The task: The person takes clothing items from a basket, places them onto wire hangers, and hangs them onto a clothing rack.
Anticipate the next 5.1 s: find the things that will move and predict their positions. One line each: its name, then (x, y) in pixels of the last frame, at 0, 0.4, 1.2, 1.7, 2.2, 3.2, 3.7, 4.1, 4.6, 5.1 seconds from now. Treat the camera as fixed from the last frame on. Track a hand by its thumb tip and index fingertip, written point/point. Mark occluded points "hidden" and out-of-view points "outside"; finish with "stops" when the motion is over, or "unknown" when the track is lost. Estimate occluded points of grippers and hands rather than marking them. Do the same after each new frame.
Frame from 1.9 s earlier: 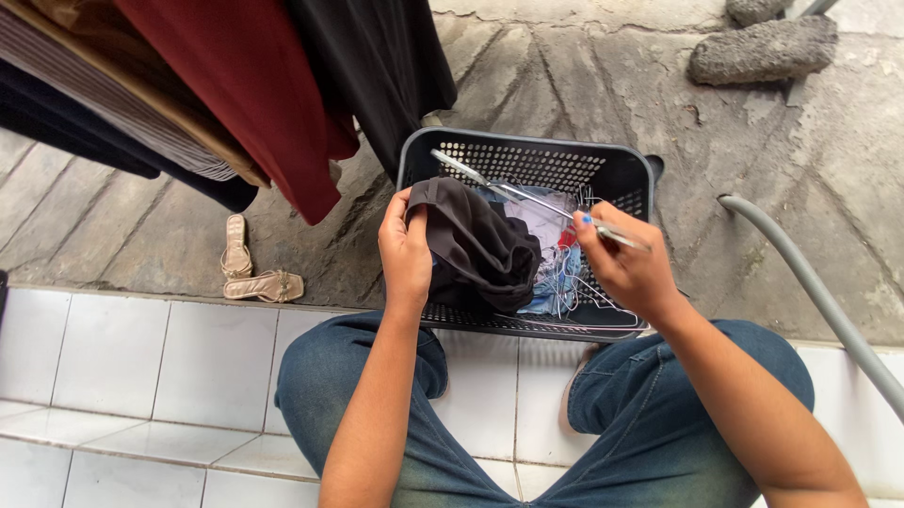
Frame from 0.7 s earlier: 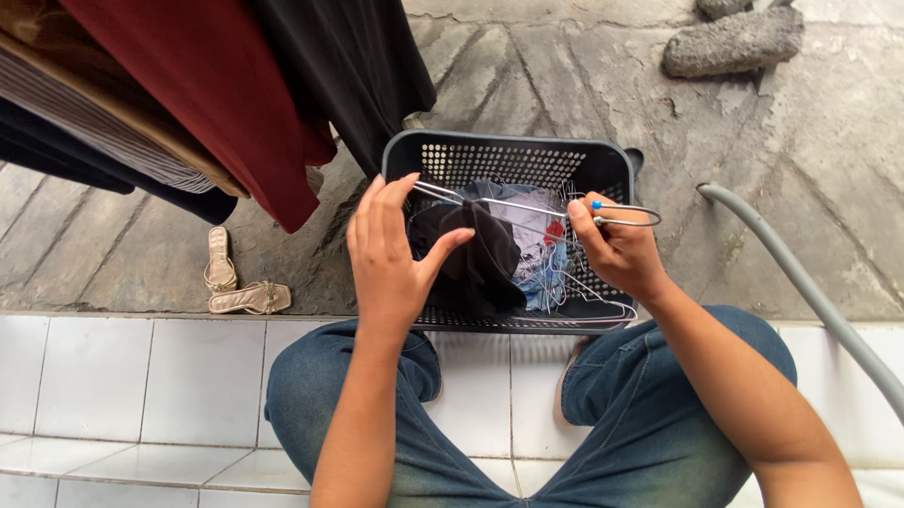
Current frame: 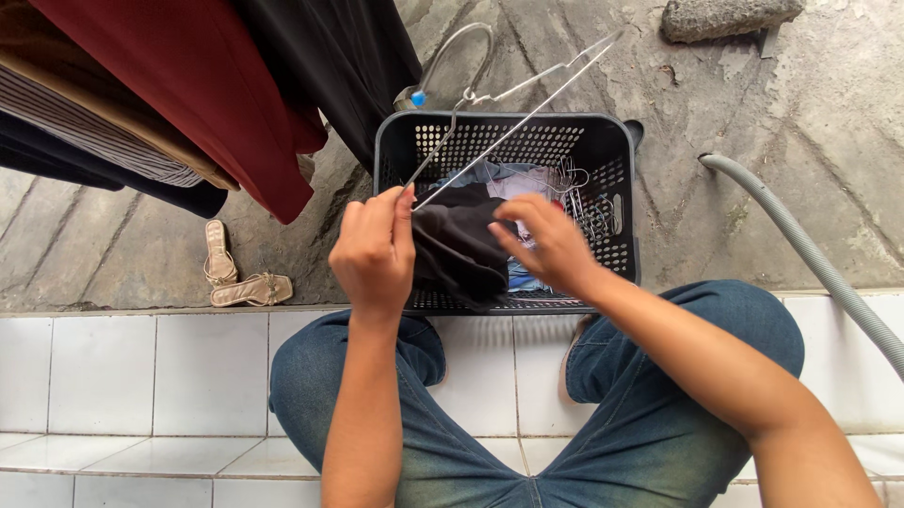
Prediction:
black trousers: (458, 243) (450, 243) (465, 239) (467, 236) (465, 236) (459, 226) (445, 229) (442, 233) (451, 220) (443, 233)
silver wire hanger with blue tip: (483, 119) (450, 110) (491, 117) (517, 116) (479, 128) (356, 99) (336, 99) (270, 89) (226, 99) (291, 125)
left hand: (410, 192)/(405, 192) (392, 194)/(392, 193) (408, 208)/(403, 193) (436, 210)/(434, 200) (413, 220)/(407, 210) (306, 203)/(313, 211) (287, 206)/(294, 210) (261, 198)/(273, 206) (255, 205)/(269, 212) (287, 210)/(295, 208)
right hand: (493, 234)/(501, 213) (471, 280)/(476, 263) (520, 258)/(519, 245) (472, 239)/(481, 198) (521, 230)/(514, 218) (568, 207)/(556, 175) (552, 178)/(552, 171) (575, 176)/(562, 160) (599, 139)/(574, 138) (575, 173)/(552, 160)

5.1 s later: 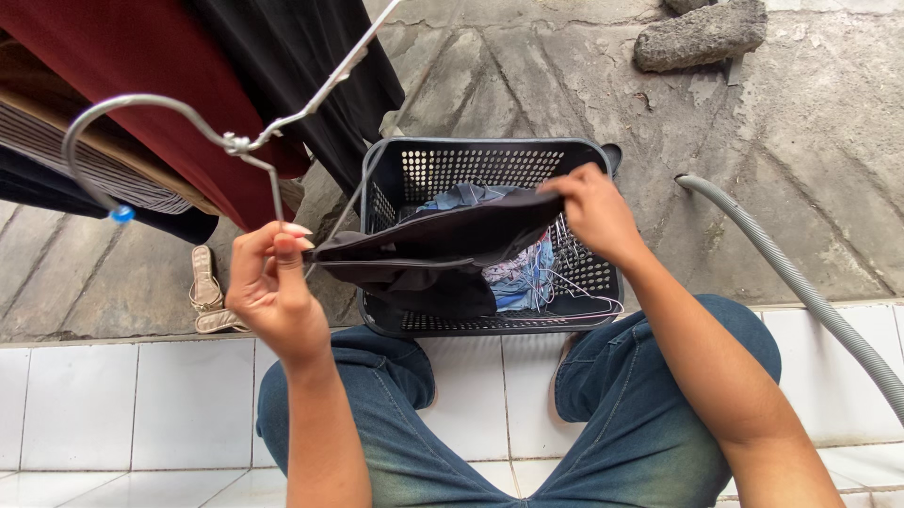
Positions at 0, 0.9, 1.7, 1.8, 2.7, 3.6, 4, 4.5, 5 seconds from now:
black trousers: (438, 254) (444, 260) (451, 243) (457, 233) (441, 241) (462, 245) (466, 244) (467, 253) (464, 257)
silver wire hanger with blue tip: (294, 152) (431, 146) (391, 126) (388, 125) (244, 115) (429, 196) (439, 202) (445, 205) (447, 202)
left hand: (288, 233)/(295, 230) (397, 228)/(401, 226) (347, 218)/(349, 214) (343, 216)/(345, 212) (233, 219)/(244, 222) (334, 235)/(335, 229) (339, 236)/(341, 230) (362, 233)/(365, 226) (376, 230)/(378, 229)
right hand: (565, 196)/(542, 183) (479, 275)/(477, 259) (591, 143)/(580, 141) (615, 121)/(596, 124) (587, 160)/(575, 146) (601, 147)/(592, 137) (601, 153)/(594, 147) (578, 184)/(573, 182) (572, 172)/(563, 174)

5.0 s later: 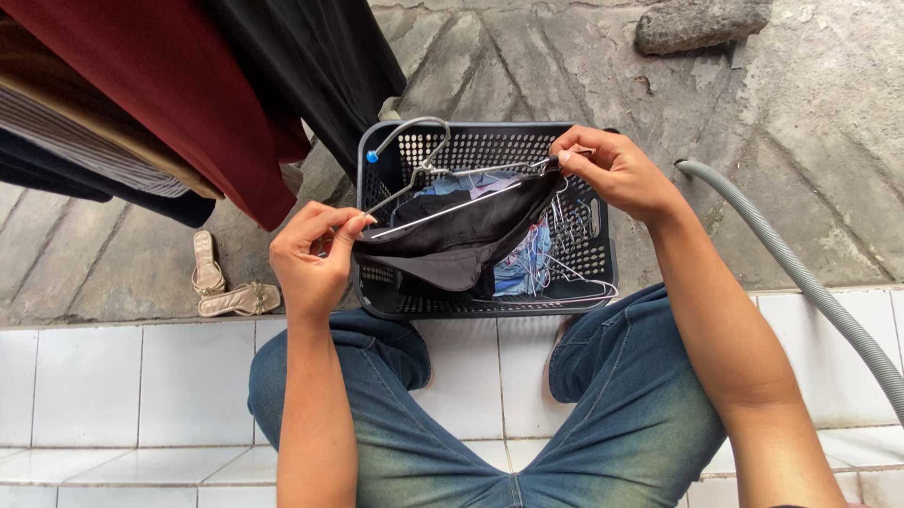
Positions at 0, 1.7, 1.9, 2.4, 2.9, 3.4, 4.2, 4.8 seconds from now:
black trousers: (452, 243) (509, 134) (518, 156) (493, 184) (480, 216) (470, 227) (464, 229) (496, 222)
silver wire hanger with blue tip: (435, 188) hidden outside (501, 47) (502, 127) (508, 156) (567, 181) (554, 187)
left hand: (362, 214)/(365, 214) (393, 177)/(389, 166) (406, 157)/(394, 132) (435, 147)/(410, 119) (405, 135)/(409, 131) (421, 144)/(419, 138) (395, 132)/(399, 137) (443, 197)/(455, 165)
right hand: (561, 158)/(553, 161) outside outside (604, 74)/(620, 84) (582, 162)/(591, 164) (547, 192)/(541, 191) (567, 163)/(553, 168) (545, 180)/(557, 164)

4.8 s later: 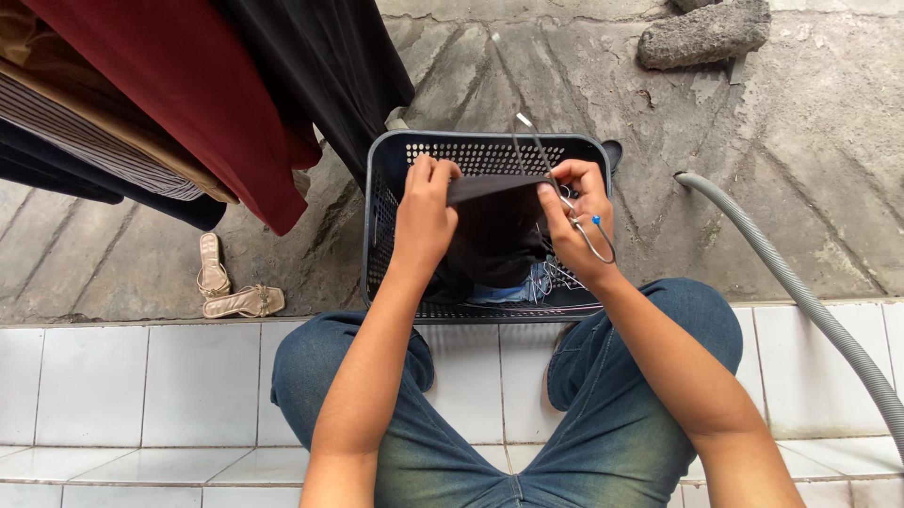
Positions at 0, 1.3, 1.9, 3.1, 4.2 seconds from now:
black trousers: (494, 229) (497, 224) (470, 230) (485, 224) (488, 232)
silver wire hanger with blue tip: (551, 195) (568, 182) (610, 164) (635, 158) (571, 164)
left hand: (442, 203)/(455, 173) (492, 203)/(485, 202) (427, 185)/(424, 174) (497, 270)/(539, 223) (455, 231)/(440, 225)
right hand: (542, 188)/(553, 172) (559, 164)/(575, 153) (641, 135)/(636, 123) (654, 146)/(658, 141) (579, 147)/(571, 140)

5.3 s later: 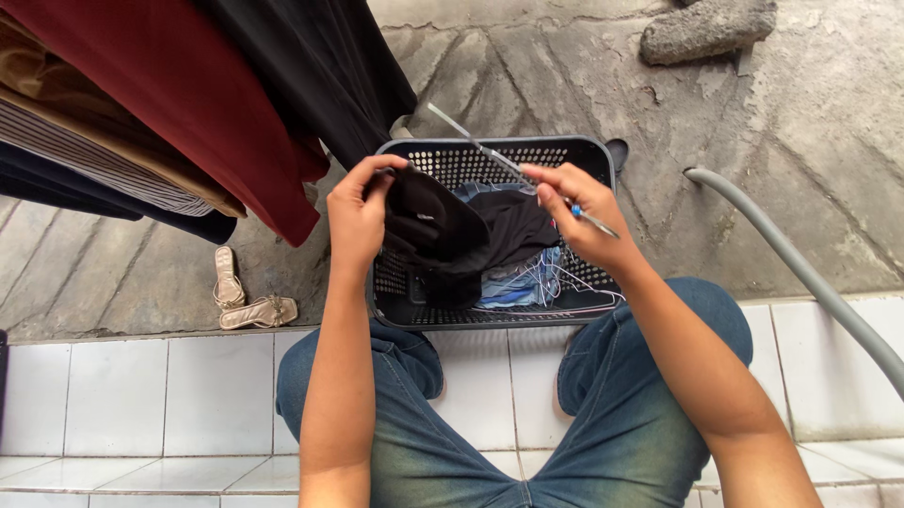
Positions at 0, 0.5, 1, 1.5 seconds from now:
black trousers: (445, 230) (428, 241) (426, 234) (450, 240)
silver wire hanger with blue tip: (530, 179) (503, 214) (505, 212) (512, 213)
left hand: (389, 175)/(399, 165) (353, 180)/(381, 146) (357, 174)/(376, 139) (410, 195)/(437, 171)
right hand: (540, 190)/(526, 172) (522, 217)/(506, 208) (516, 213)/(499, 204) (516, 210)/(501, 199)

